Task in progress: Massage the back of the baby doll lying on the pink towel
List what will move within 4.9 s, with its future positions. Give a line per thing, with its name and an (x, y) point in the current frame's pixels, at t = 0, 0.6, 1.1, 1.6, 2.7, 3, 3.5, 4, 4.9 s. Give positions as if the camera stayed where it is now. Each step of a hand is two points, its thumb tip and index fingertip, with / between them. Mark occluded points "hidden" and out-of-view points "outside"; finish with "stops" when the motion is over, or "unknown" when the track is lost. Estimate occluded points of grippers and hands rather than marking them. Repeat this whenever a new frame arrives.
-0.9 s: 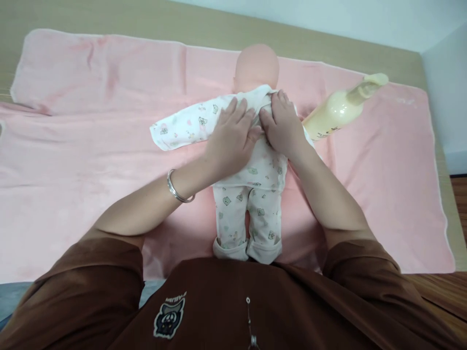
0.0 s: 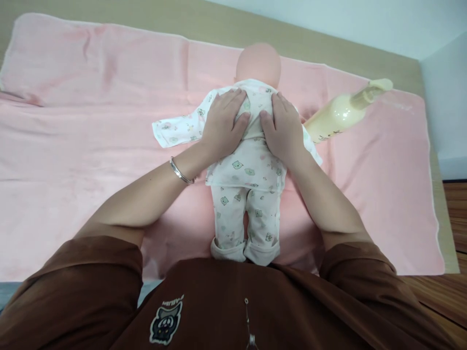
left hand: (252, 113)/(252, 94) (253, 113)/(252, 95) (254, 132)/(256, 111) (255, 123)/(249, 99) (244, 121)/(248, 100) (246, 119)/(249, 99) (250, 121)/(252, 99) (254, 110)/(246, 92) (257, 107)/(241, 98)
right hand: (265, 112)/(272, 96) (266, 103)/(270, 95) (260, 113)/(266, 94) (260, 120)/(263, 103) (251, 123)/(261, 96) (250, 128)/(256, 102) (253, 127)/(263, 102) (263, 113)/(265, 101) (258, 109)/(268, 105)

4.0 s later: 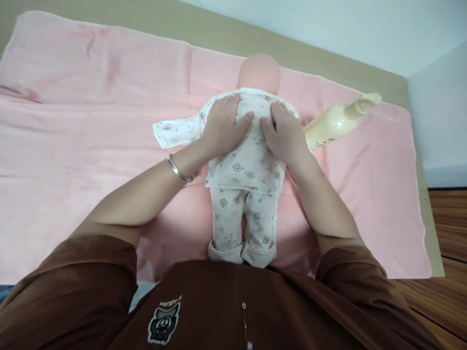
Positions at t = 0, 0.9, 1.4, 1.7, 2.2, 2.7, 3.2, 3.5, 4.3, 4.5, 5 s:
left hand: (255, 115)/(247, 98) (258, 113)/(242, 104) (257, 126)/(246, 121) (252, 131)/(246, 124) (250, 121)/(244, 113) (249, 121)/(247, 120) (250, 133)/(249, 119) (247, 118)/(246, 110) (247, 120)/(243, 102) (251, 123)/(241, 102) (250, 119)/(244, 110)
right hand: (263, 118)/(265, 107) (259, 115)/(268, 111) (257, 120)/(267, 112) (258, 120)/(266, 114) (255, 129)/(261, 111) (252, 138)/(255, 115) (258, 122)/(263, 107) (250, 143)/(251, 117) (252, 135)/(258, 116) (259, 122)/(263, 111) (258, 120)/(266, 113)

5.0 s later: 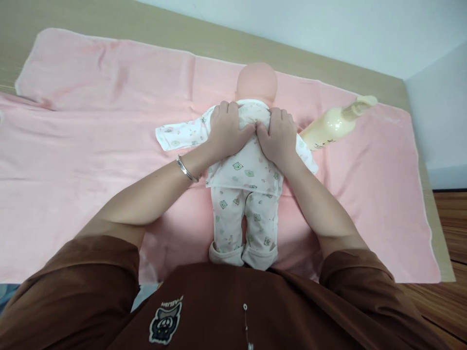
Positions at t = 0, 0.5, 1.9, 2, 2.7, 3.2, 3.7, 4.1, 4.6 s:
left hand: (250, 123)/(245, 113) (252, 119)/(242, 109) (247, 114)/(242, 108) (246, 114)/(242, 107) (244, 115)/(241, 104) (239, 113)/(239, 100) unknown
right hand: (258, 123)/(266, 116) (258, 120)/(267, 113) (247, 154)/(245, 121) (244, 155)/(244, 125) (237, 188)/(224, 174) (249, 185)/(243, 186) (242, 191)/(240, 182) (378, 107)/(364, 89) (357, 81)/(356, 65)

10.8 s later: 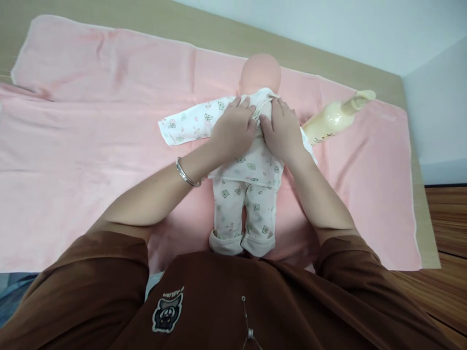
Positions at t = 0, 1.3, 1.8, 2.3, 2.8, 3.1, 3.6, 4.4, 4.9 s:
left hand: (258, 122)/(259, 115) (247, 110)/(246, 107) (251, 112)/(245, 100) (251, 106)/(242, 104) (259, 116)/(254, 115) (252, 113)/(249, 114) (255, 123)/(251, 119) (255, 121)/(259, 119) (251, 111)/(249, 110)
right hand: (260, 117)/(269, 101) (261, 116)/(263, 106) (261, 111)/(267, 112) (258, 109)/(266, 111) (258, 108)/(266, 111) (259, 112)/(264, 113) (265, 106)/(265, 119) (264, 106)/(266, 109) (258, 114)/(261, 110)

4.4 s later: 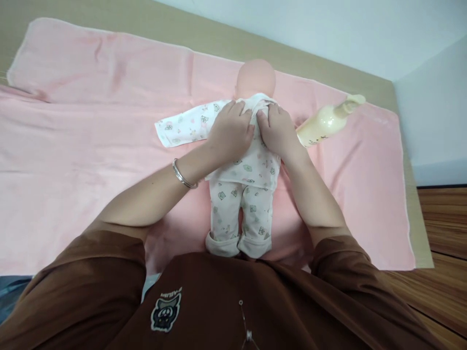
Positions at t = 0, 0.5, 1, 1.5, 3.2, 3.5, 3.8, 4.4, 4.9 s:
left hand: (251, 124)/(255, 122) (248, 114)/(246, 112) (245, 118)/(249, 128) (246, 113)/(244, 105) (240, 113)/(243, 119) (244, 111)/(244, 115) (249, 119)/(253, 130) (254, 129)/(255, 112) (248, 111)/(248, 105)
right hand: (259, 109)/(262, 112) (254, 117)/(257, 113) (252, 130)/(263, 111) (256, 117)/(260, 114) (251, 120)/(258, 109) (254, 120)/(258, 108) (249, 126)/(260, 109) (256, 115)/(261, 105) (251, 125)/(254, 111)

